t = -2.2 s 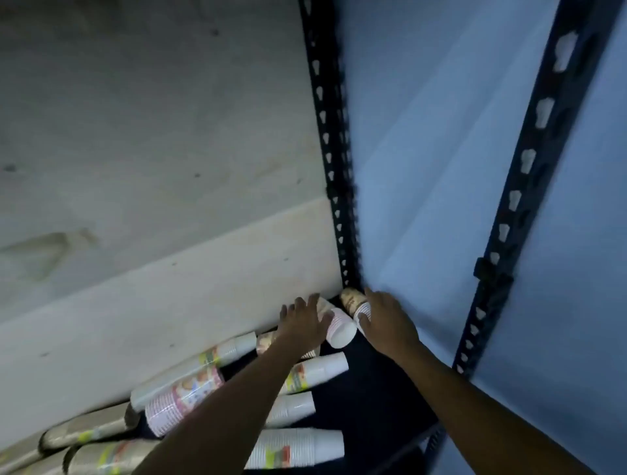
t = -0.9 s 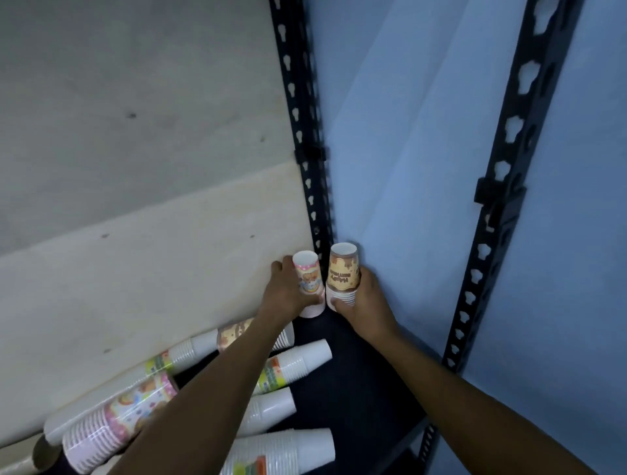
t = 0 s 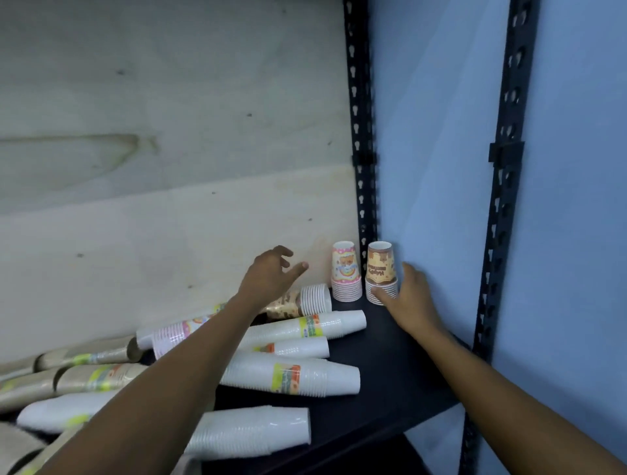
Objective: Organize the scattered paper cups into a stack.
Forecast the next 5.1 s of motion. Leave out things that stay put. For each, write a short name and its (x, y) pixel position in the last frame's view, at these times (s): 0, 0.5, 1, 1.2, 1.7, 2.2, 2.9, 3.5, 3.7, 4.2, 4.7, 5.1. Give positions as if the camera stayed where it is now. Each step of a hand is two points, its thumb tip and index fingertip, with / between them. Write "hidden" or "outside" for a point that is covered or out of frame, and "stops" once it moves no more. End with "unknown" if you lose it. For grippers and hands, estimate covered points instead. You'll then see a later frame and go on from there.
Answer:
pink printed cup stack: (179, 335) (179, 335) (179, 335) (199, 331) (202, 321) (297, 277) (318, 283) stops
brown printed cup stack: (298, 303) (298, 303) (298, 303) (291, 304) (297, 285) (357, 265) (397, 290) stops
tall white cup stack: (299, 328) (299, 328) (299, 328) (299, 328) (299, 328) (299, 328) (299, 328) (299, 328) (299, 328) (299, 328) (294, 326) (288, 314)
tall white cup stack: (284, 350) (284, 350) (284, 350) (284, 350) (284, 350) (284, 350) (284, 350) (284, 350) (284, 350) (284, 350) (284, 350) (273, 340)
left hand: (307, 262)/(291, 256) (256, 303)/(244, 285) (213, 319)/(207, 300) (194, 340)/(199, 317) (201, 326)/(204, 298) (301, 288)/(287, 256) (322, 301)/(306, 278) (303, 295)/(273, 259) (285, 307)/(264, 275) (270, 327)/(265, 308) (290, 334)/(301, 319) (282, 323)/(289, 304)
right hand: (374, 292)/(397, 270) (297, 287)/(318, 250) (287, 308)/(286, 273) (294, 308)/(290, 286) (300, 297)/(298, 268) (355, 285)/(363, 250) (390, 301)/(410, 280) (395, 307)/(423, 291) (389, 308)/(411, 297) (345, 347)/(345, 324) (323, 357)/(313, 334) (321, 336)/(313, 321)

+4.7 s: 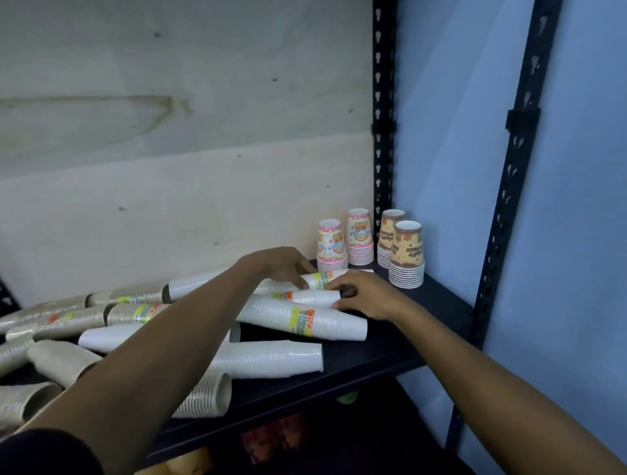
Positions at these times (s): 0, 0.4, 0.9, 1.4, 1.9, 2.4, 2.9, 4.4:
tall white cup stack: (309, 282) (304, 271) (272, 227) (258, 216) (273, 226) (269, 228) (269, 231) (261, 231)
tall white cup stack: (294, 298) (292, 291) (286, 247) (308, 227) (308, 224) (302, 227) (303, 229) (298, 231)
tall white cup stack: (201, 284) (201, 284) (201, 284) (201, 284) (201, 284) (201, 284) (201, 284) (240, 272)
tall white cup stack: (296, 318) (296, 318) (296, 318) (296, 318) (296, 318) (296, 318) (296, 318) (294, 301)
left hand: (305, 288)/(315, 276) (298, 278)/(305, 262) (267, 241)/(262, 215) (261, 226)/(250, 206) (277, 240)/(262, 224) (276, 245)/(257, 229) (276, 243)/(252, 221) (244, 281)/(242, 263)
right hand: (335, 307)/(326, 288) (334, 289)/(327, 276) (313, 212)/(312, 200) (309, 176)/(314, 162) (306, 171)/(312, 158) (295, 179)/(301, 169) (297, 190)/(316, 168) (342, 321)/(330, 284)

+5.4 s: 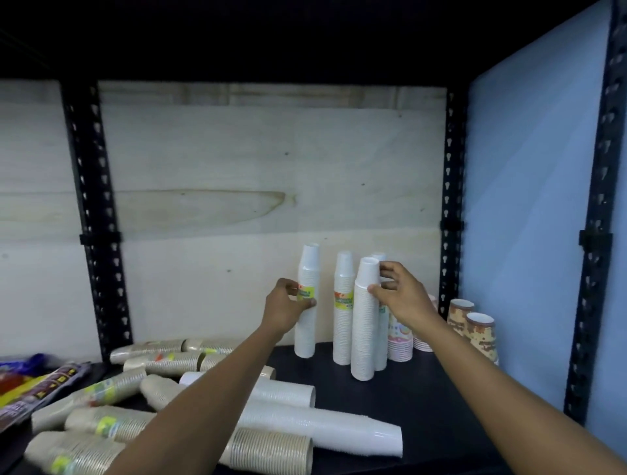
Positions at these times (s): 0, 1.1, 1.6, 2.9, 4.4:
tall white cup stack: (265, 392) (265, 392) (265, 392) (258, 383) (324, 319)
tall white cup stack: (313, 428) (313, 428) (313, 428) (314, 426) (393, 328)
left hand: (315, 302)/(297, 290) (323, 314)/(311, 302) (299, 350)/(291, 336) (244, 393)/(256, 374) (304, 325)/(336, 322)
right hand: (370, 287)/(375, 266) (364, 291)/(372, 273) (354, 329)/(358, 315) (370, 459)/(359, 414) (393, 295)/(401, 277)

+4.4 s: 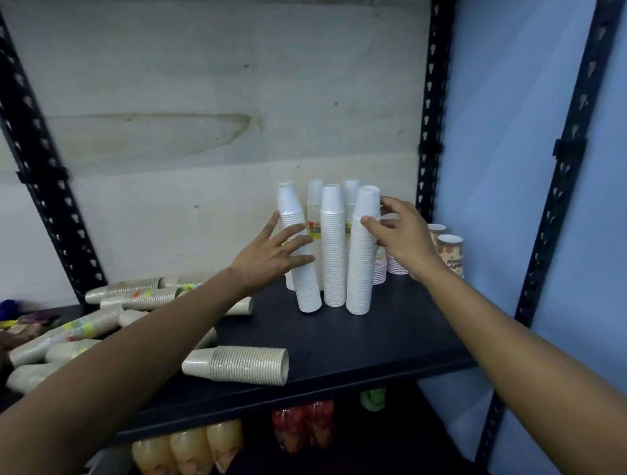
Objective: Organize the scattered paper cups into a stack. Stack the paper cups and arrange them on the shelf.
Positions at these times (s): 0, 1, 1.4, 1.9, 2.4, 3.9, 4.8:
beige paper cup stack: (166, 362) (166, 362) (166, 362) (166, 362) (163, 363) (238, 255) (238, 258)
beige paper cup stack: (233, 306) (233, 306) (233, 306) (233, 306) (211, 304) (268, 277) (263, 280)
left hand: (277, 254)/(309, 249) (284, 254)/(313, 248) (238, 278)/(251, 256) (191, 333)/(196, 306) (158, 369)/(168, 348) (246, 246)/(236, 223) (243, 250)/(229, 226)
right hand: (363, 218)/(373, 199) (369, 219)/(380, 203) (329, 230)/(336, 221) (256, 291)/(260, 274) (231, 319)/(228, 294) (263, 263)/(260, 246) (259, 267)/(260, 241)

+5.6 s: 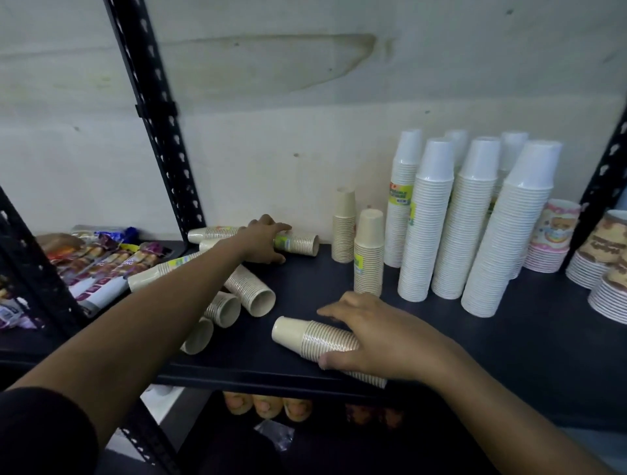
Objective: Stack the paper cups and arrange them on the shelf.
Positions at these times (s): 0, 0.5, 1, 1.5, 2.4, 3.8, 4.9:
beige paper cup stack: (328, 349) (328, 348) (368, 283) (389, 271) (394, 272) (394, 266) (394, 266)
beige paper cup stack: (287, 242) (288, 243) (302, 221) (321, 236) (331, 244) (326, 232) (326, 232)
beige paper cup stack: (167, 270) (167, 270) (167, 270) (167, 270) (167, 270) (178, 268) (188, 205)
beige paper cup stack: (232, 250) (232, 250) (232, 250) (232, 250) (232, 250) (229, 247) (253, 199)
left hand: (283, 261)/(287, 226) (279, 247)/(285, 227) (298, 224)/(298, 191) (333, 233)/(311, 190) (341, 248)/(324, 210) (175, 276)/(167, 265) (185, 205)/(169, 172)
right hand: (317, 361)/(312, 303) (318, 362)/(312, 315) (362, 296)/(376, 258) (380, 284)/(404, 254) (390, 294)/(418, 256) (237, 250)/(246, 234) (262, 230)/(273, 190)

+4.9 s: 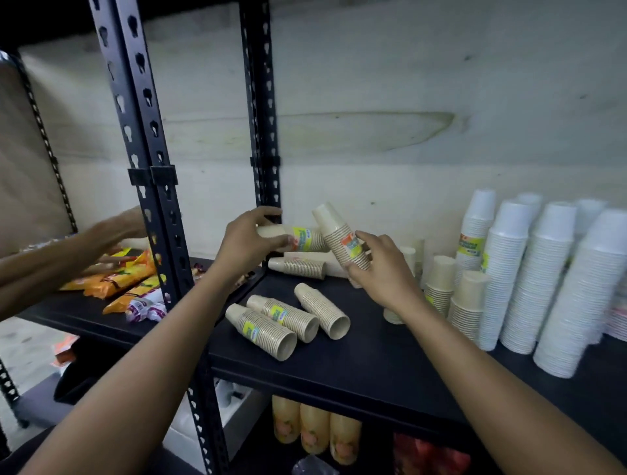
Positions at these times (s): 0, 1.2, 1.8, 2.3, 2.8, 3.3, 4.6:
beige paper cup stack: (292, 238) (412, 307) (410, 307) (410, 301) stops
beige paper cup stack: (341, 238) (497, 336) (483, 342) (486, 336) stops
beige paper cup stack: (322, 310) (322, 310) (322, 310) (322, 310) (322, 310) (321, 311) (295, 257)
beige paper cup stack: (298, 266) (298, 266) (298, 266) (298, 266) (298, 266) (295, 267) (339, 243)
left hand: (291, 237)/(282, 212) (427, 304)/(420, 260) (424, 307)/(417, 259) (402, 296)/(388, 248) (275, 274)/(266, 257) (318, 284)/(303, 280) (302, 254)/(286, 230)
right hand: (346, 263)/(357, 232) (488, 363)/(515, 335) (474, 376)/(500, 340) (501, 336)/(541, 298) (330, 262)/(335, 242) (303, 264)/(306, 250) (330, 259)/(343, 246)

